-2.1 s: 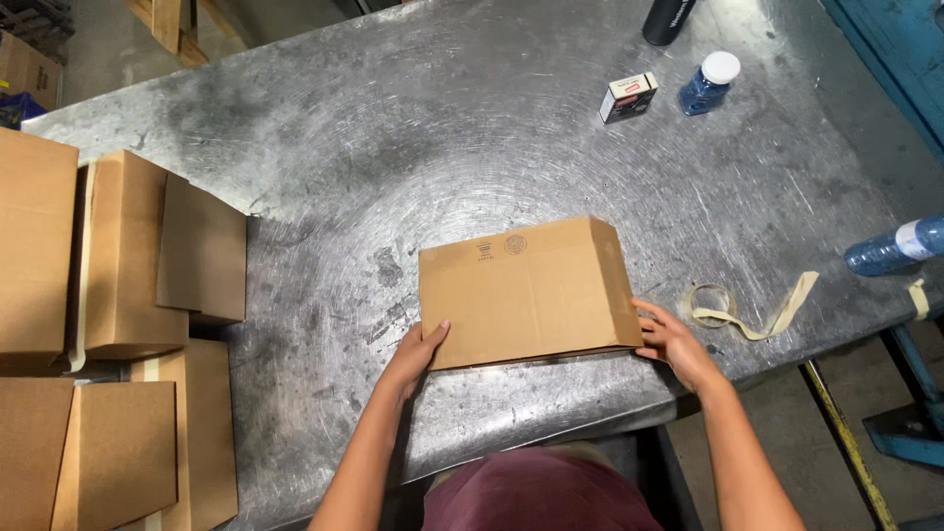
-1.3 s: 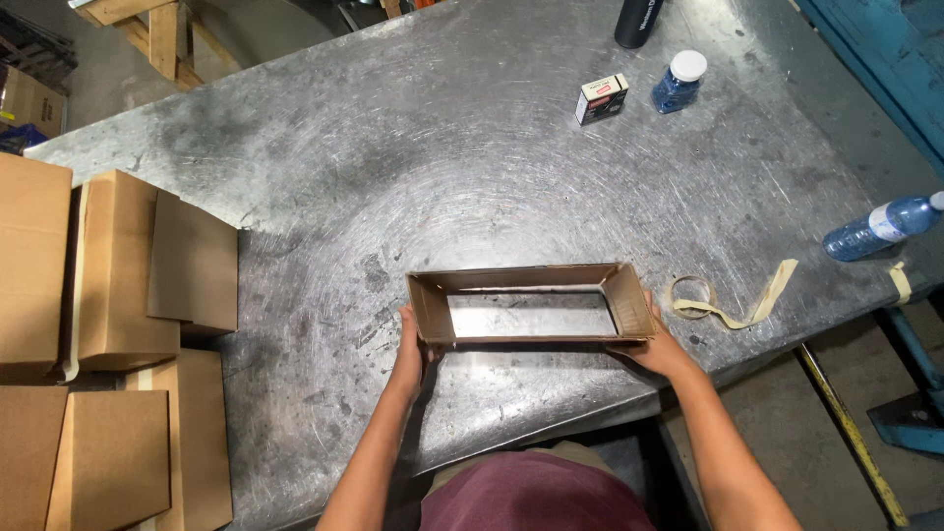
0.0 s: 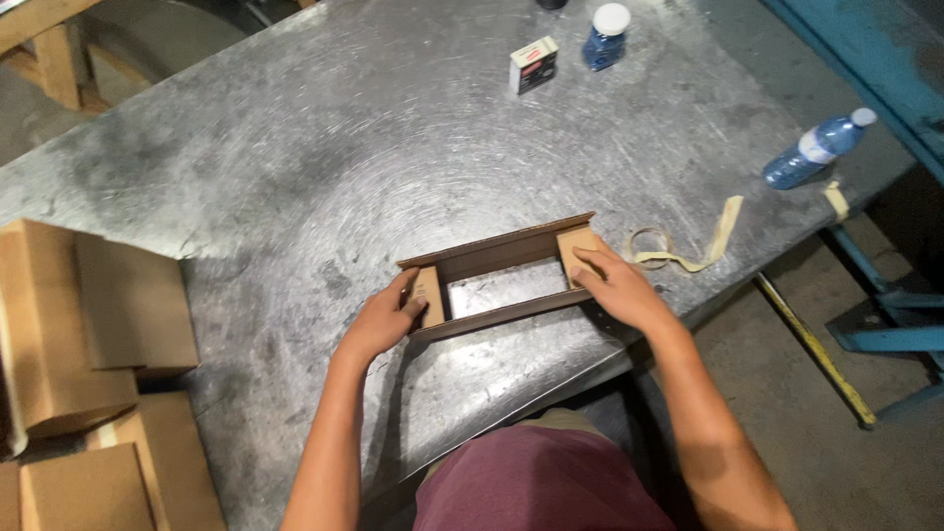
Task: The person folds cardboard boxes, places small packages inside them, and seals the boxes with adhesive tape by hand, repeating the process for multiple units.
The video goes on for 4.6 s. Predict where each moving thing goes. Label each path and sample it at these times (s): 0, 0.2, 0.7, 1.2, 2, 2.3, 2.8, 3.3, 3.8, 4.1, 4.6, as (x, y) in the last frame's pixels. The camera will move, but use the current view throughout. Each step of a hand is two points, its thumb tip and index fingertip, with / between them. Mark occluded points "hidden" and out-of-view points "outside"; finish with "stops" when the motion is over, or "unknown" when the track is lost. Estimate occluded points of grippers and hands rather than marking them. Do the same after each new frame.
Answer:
torn strip of masking tape: (711, 254) (711, 254) (711, 254) (711, 254) (712, 236) (744, 211) (480, 300) (495, 302) (486, 292) (482, 287) (482, 280)
left hand: (423, 303)/(416, 273) (426, 306)/(402, 278) (424, 318)/(398, 261) (487, 320)/(470, 275) (460, 325)/(473, 282) (528, 317)/(480, 281) (459, 287)/(461, 309) (443, 283)/(452, 292) (442, 282)/(444, 299) (440, 285)/(439, 297) (429, 293)/(421, 307)
right hand: (574, 271)/(571, 252) (562, 292)/(568, 253) (562, 274)/(598, 245) (595, 273)/(614, 256) (702, 255)/(718, 251) (734, 225)/(736, 226) (499, 303)/(498, 300) (528, 304)/(533, 288) (504, 310)/(511, 289) (526, 285)/(523, 284) (538, 270)/(550, 266)

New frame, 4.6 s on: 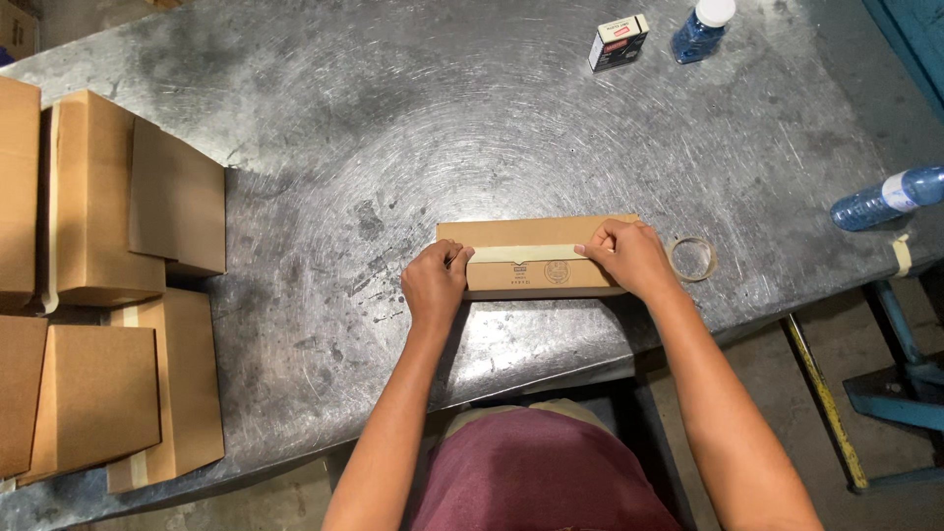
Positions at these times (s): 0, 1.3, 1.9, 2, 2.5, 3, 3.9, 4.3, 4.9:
long brown cardboard box: (537, 257) (535, 258) (522, 268) (512, 275) (498, 247) (518, 261) (523, 247) stops
torn strip of masking tape: (524, 252) (523, 254) (510, 268) (501, 282) hidden hidden hidden hidden hidden
blue jar with white lid: (702, 31) (702, 31) (702, 31) (702, 31) (702, 31) (702, 31) (698, 27) (690, 45) (674, 108)
left hand: (468, 253)/(457, 265) (437, 250)/(435, 251) (417, 251)/(446, 257) (398, 255)/(421, 259) (413, 261)/(394, 257) (443, 253)/(418, 256) (433, 257)/(425, 251) (429, 261)/(418, 247) (429, 260)/(424, 253)
right hand: (583, 254)/(596, 253) (581, 270)/(615, 239) (612, 256)/(626, 254) (612, 269)/(620, 266) (601, 307)/(611, 289) (606, 259)/(598, 253) (695, 28)/outside (693, 39)/(693, 12) (682, 108)/(674, 77)

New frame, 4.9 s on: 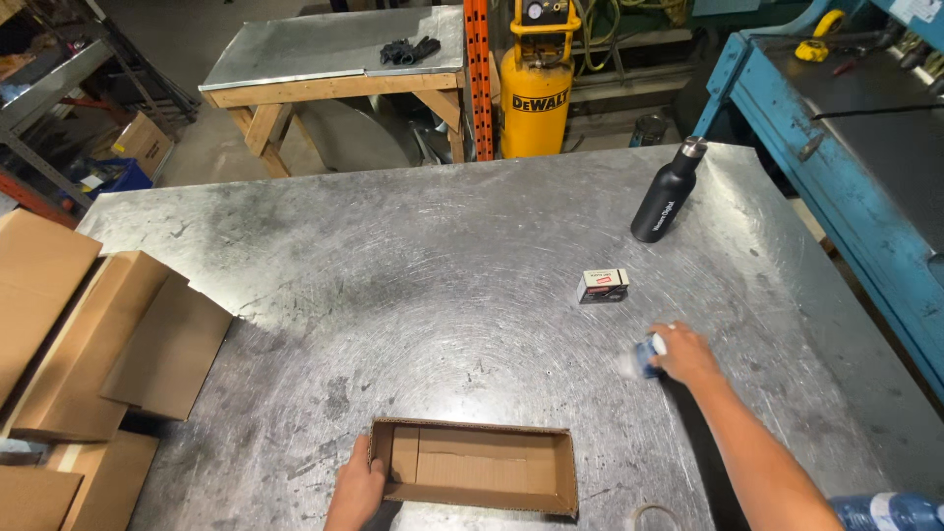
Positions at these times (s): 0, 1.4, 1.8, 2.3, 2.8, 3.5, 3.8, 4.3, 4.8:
long brown cardboard box: (474, 468) (478, 463) (476, 460) (471, 458) (476, 449) (473, 453) (465, 458) (460, 460) (476, 461)
blue jar with white lid: (652, 354) (471, 456) stops
small black and white carton: (603, 286) (603, 286) (603, 286) (599, 284) (524, 454) (516, 455) (508, 461) stops
left hand: (373, 465)/(373, 452) (374, 463)/(376, 451) (375, 460)/(377, 442) (373, 455)/(374, 439) (379, 446)/(378, 432) (376, 454)/(377, 439) (374, 457)/(366, 438) (396, 442)/(400, 432) (422, 443)/(407, 432)
right hand: (654, 362)/(648, 331) (528, 340)/(544, 307) (576, 308)/(601, 250) (580, 287)/(595, 274) (527, 483)/(523, 434) (522, 458)/(537, 454) (532, 457)/(534, 455) (491, 493)/(528, 464) (507, 483)/(559, 461)

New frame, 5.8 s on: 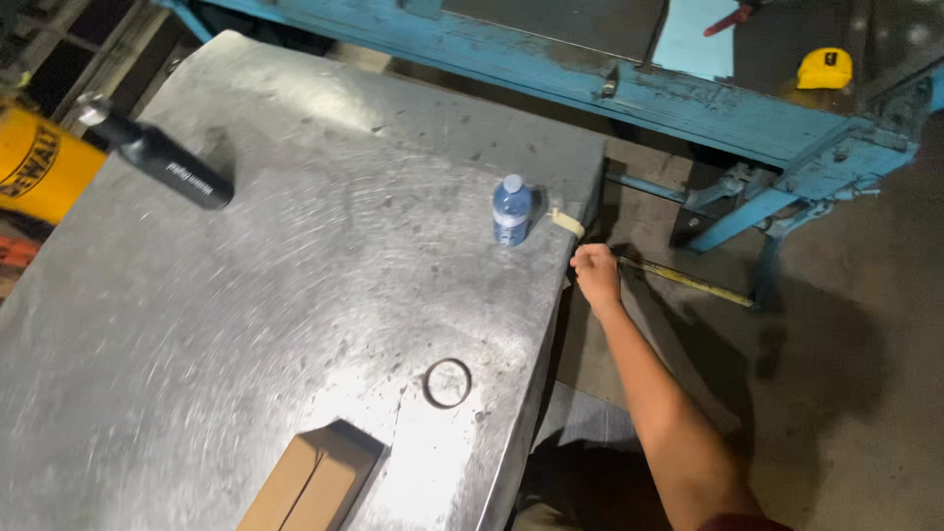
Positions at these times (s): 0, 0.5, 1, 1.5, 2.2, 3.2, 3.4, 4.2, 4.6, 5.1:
straight strip of masking tape: (568, 223) (568, 224) (566, 265) (251, 527) outside outside outside outside outside outside
right hand: (577, 252)/(577, 254) (579, 227)/(582, 229) (569, 257)/(567, 254) outside/(244, 524) outside (300, 482)/(324, 472) (301, 482)/(323, 471) (285, 495)/(313, 474) (280, 508)/(309, 462) (317, 446)/(341, 428)

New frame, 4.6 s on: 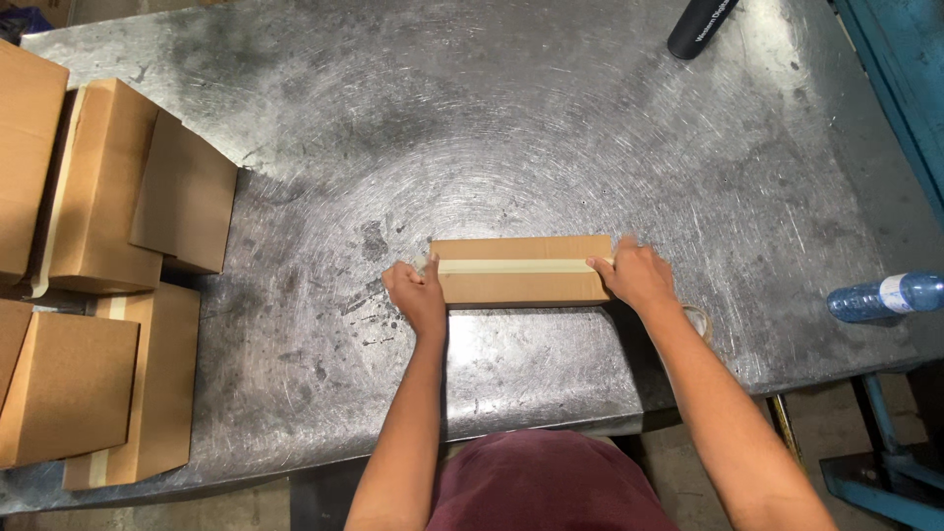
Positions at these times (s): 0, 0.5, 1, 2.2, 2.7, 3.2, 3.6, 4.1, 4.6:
long brown cardboard box: (522, 270) (525, 273) (524, 274) (524, 277) (525, 276) (521, 287) (519, 293) (468, 268) (286, 259)
straight strip of masking tape: (519, 265) (526, 267) (522, 269) (523, 271) (524, 270) (520, 283) (518, 289) (465, 274) (257, 205)
left hand: (434, 269)/(420, 286) (430, 276)/(427, 279) (421, 281)/(433, 277) (456, 270)/(430, 277) (457, 271)/(425, 278) (454, 275)/(414, 276) (410, 262)/(431, 276) (359, 280)/(374, 298) (238, 379)/(193, 359)
right hand: (591, 262)/(624, 262) (614, 259)/(634, 269) (629, 260)/(612, 276) unknown

